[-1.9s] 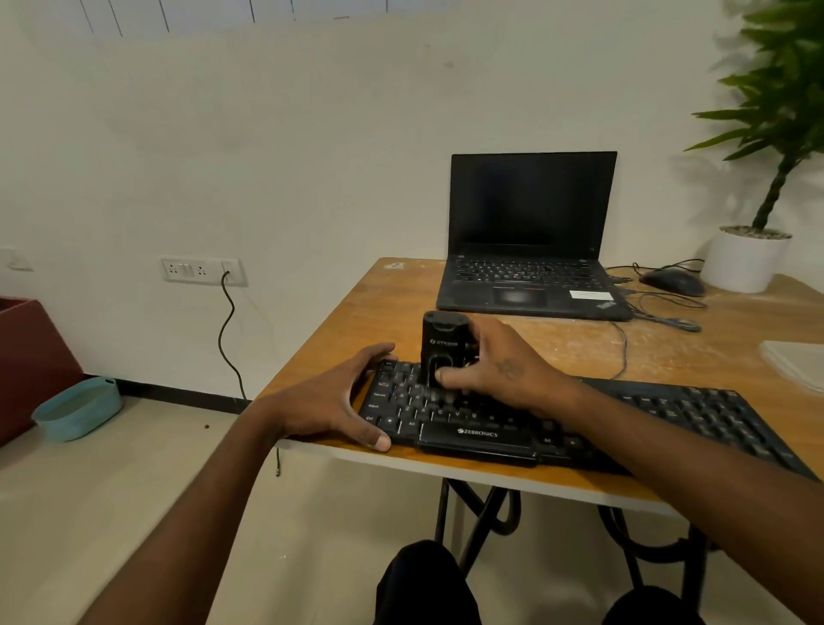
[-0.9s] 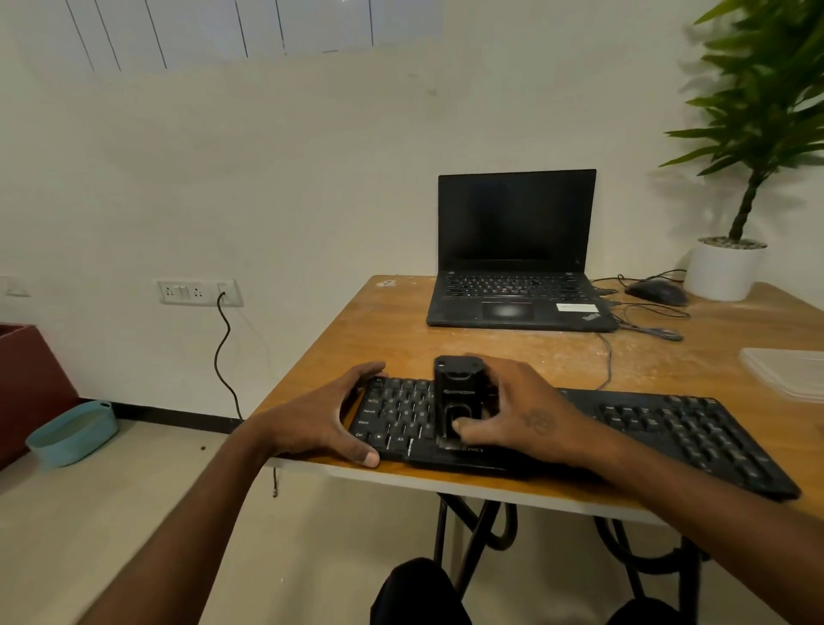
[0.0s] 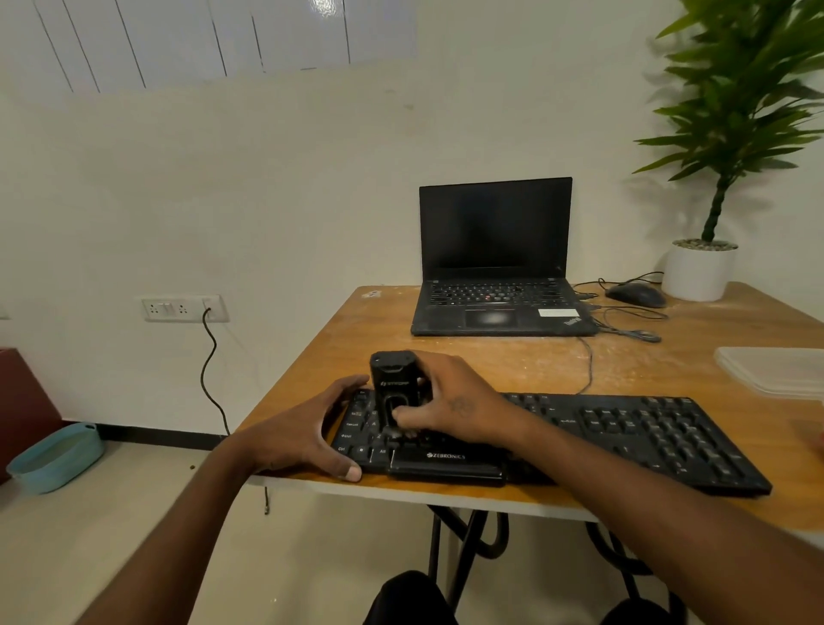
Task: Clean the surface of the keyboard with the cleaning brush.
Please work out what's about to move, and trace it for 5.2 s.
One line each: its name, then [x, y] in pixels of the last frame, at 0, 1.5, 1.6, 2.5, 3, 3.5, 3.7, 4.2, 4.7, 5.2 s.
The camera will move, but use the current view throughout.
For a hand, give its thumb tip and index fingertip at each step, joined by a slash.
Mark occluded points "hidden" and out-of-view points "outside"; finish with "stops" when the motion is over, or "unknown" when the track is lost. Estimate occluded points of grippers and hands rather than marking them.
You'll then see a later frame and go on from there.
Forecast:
black keyboard cleaning brush: [397, 389] [385, 359] [371, 360] [490, 360] [540, 363] [546, 361] [548, 362] [568, 369] [515, 368] [464, 371]
right hand: [393, 414]/[385, 372] [382, 382]/[378, 346] [369, 382]/[366, 347] [482, 380]/[479, 345] [533, 382]/[530, 341] [540, 381]/[540, 324] [542, 383]/[534, 322] [560, 387]/[551, 326] [510, 386]/[498, 327] [463, 390]/[446, 332]

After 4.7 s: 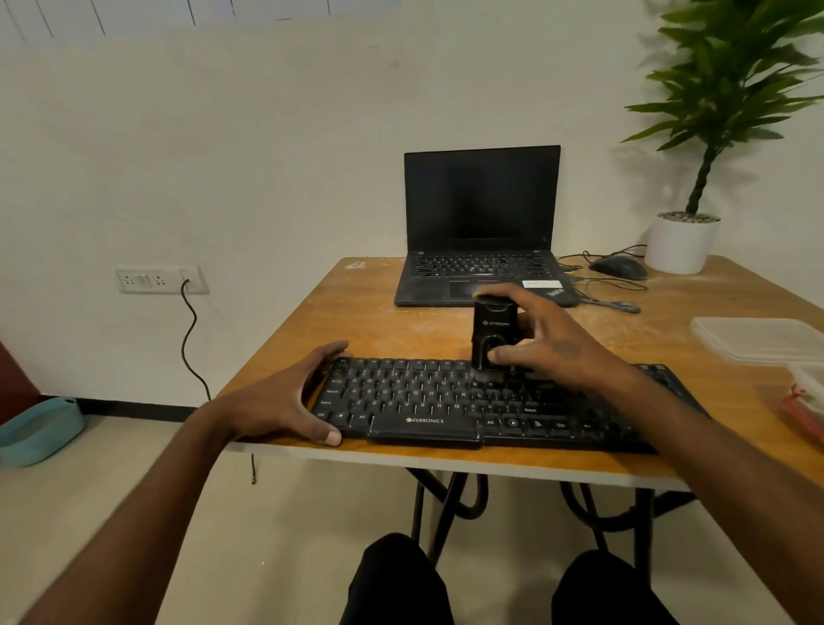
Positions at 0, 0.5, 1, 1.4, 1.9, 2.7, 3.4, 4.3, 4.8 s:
black keyboard cleaning brush: [494, 335] [443, 338] [355, 336] [320, 351] [378, 352] [496, 344] [525, 351] [479, 366] [425, 363]
right hand: [489, 352]/[479, 294] [442, 357]/[426, 298] [354, 356]/[341, 298] [319, 371]/[302, 309] [373, 372]/[360, 309] [492, 362]/[481, 300] [521, 368]/[510, 305] [476, 383]/[461, 317] [422, 384]/[408, 319]

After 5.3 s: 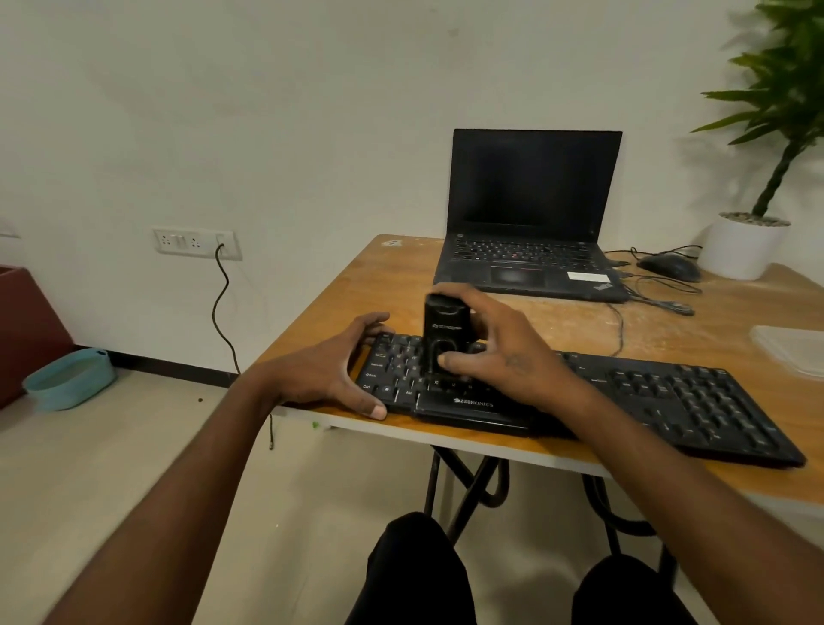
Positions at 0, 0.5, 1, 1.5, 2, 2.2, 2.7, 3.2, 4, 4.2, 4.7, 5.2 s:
black keyboard cleaning brush: [447, 336] [374, 334] [391, 342] [451, 349] [520, 356] [576, 359] [653, 370] [643, 382] [465, 373] [516, 365] [439, 357] [426, 354]
right hand: [441, 357]/[433, 289] [371, 352]/[361, 285] [386, 363]/[375, 293] [447, 369]/[436, 299] [514, 377]/[507, 305] [570, 377]/[565, 302] [644, 388]/[644, 312] [633, 408]/[632, 328] [465, 391]/[451, 318] [506, 388]/[501, 317] [432, 375]/[425, 304] [421, 372]/[412, 303]

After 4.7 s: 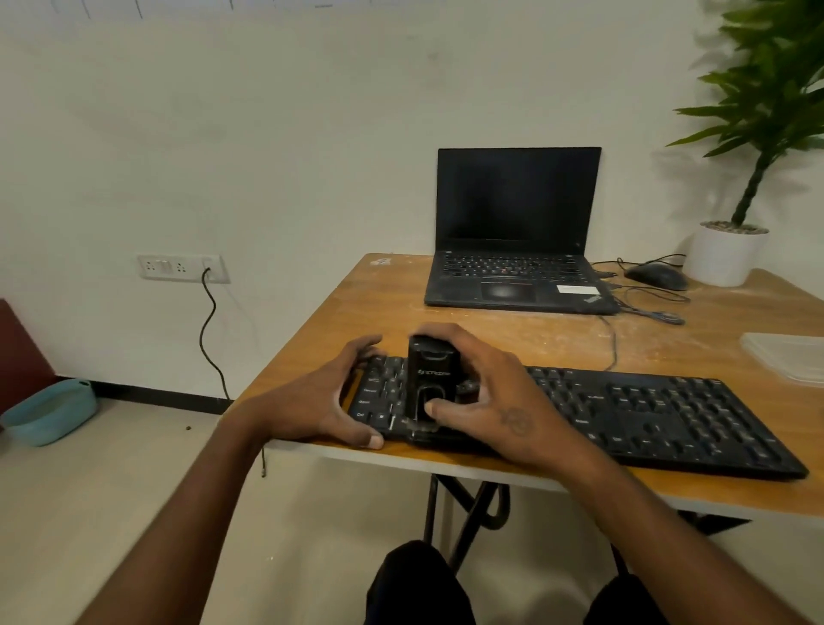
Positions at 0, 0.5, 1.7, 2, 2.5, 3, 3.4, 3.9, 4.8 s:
black keyboard cleaning brush: [433, 383] [419, 380] [647, 342] [608, 345] [633, 353] [632, 357] [656, 369] [633, 367] [673, 389]
left hand: [377, 447]/[385, 337] [378, 449]/[385, 339] [366, 455]/[383, 344] [368, 457]/[388, 345] [365, 458]/[386, 348] [371, 455]/[392, 347] [374, 456]/[392, 345] [375, 457]/[394, 347] [368, 457]/[388, 350]
right hand: [426, 401]/[416, 329] [416, 399]/[403, 328] [642, 362]/[631, 295] [606, 363]/[595, 298] [629, 376]/[624, 309] [628, 376]/[621, 309] [646, 388]/[646, 317] [624, 385]/[620, 313] [664, 414]/[664, 336]

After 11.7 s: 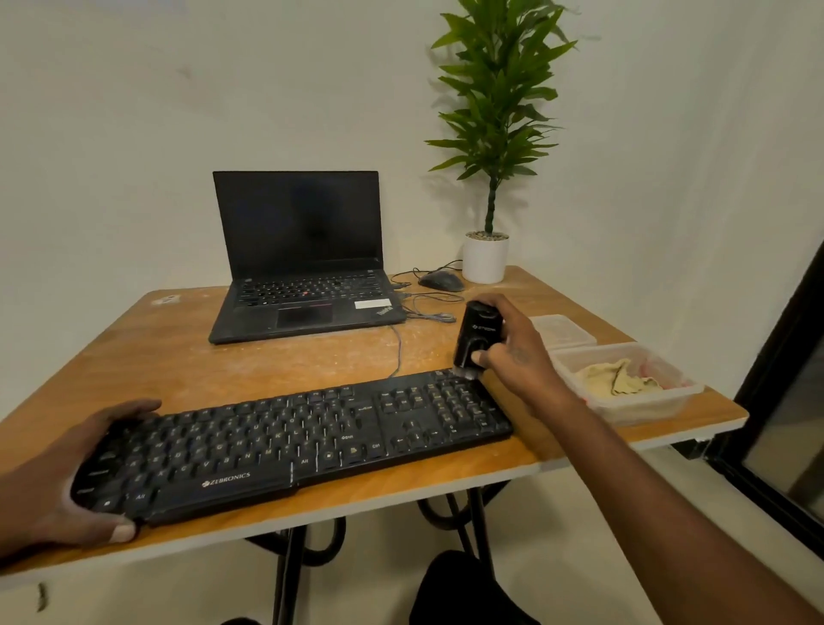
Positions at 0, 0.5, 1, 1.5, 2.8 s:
black keyboard cleaning brush: [478, 339] [525, 395] [360, 447] [106, 501] [241, 359]
right hand: [480, 363]/[468, 306] [523, 426]/[524, 356] [362, 476]/[344, 400] [118, 532]/[56, 443] [246, 380]/[227, 325]

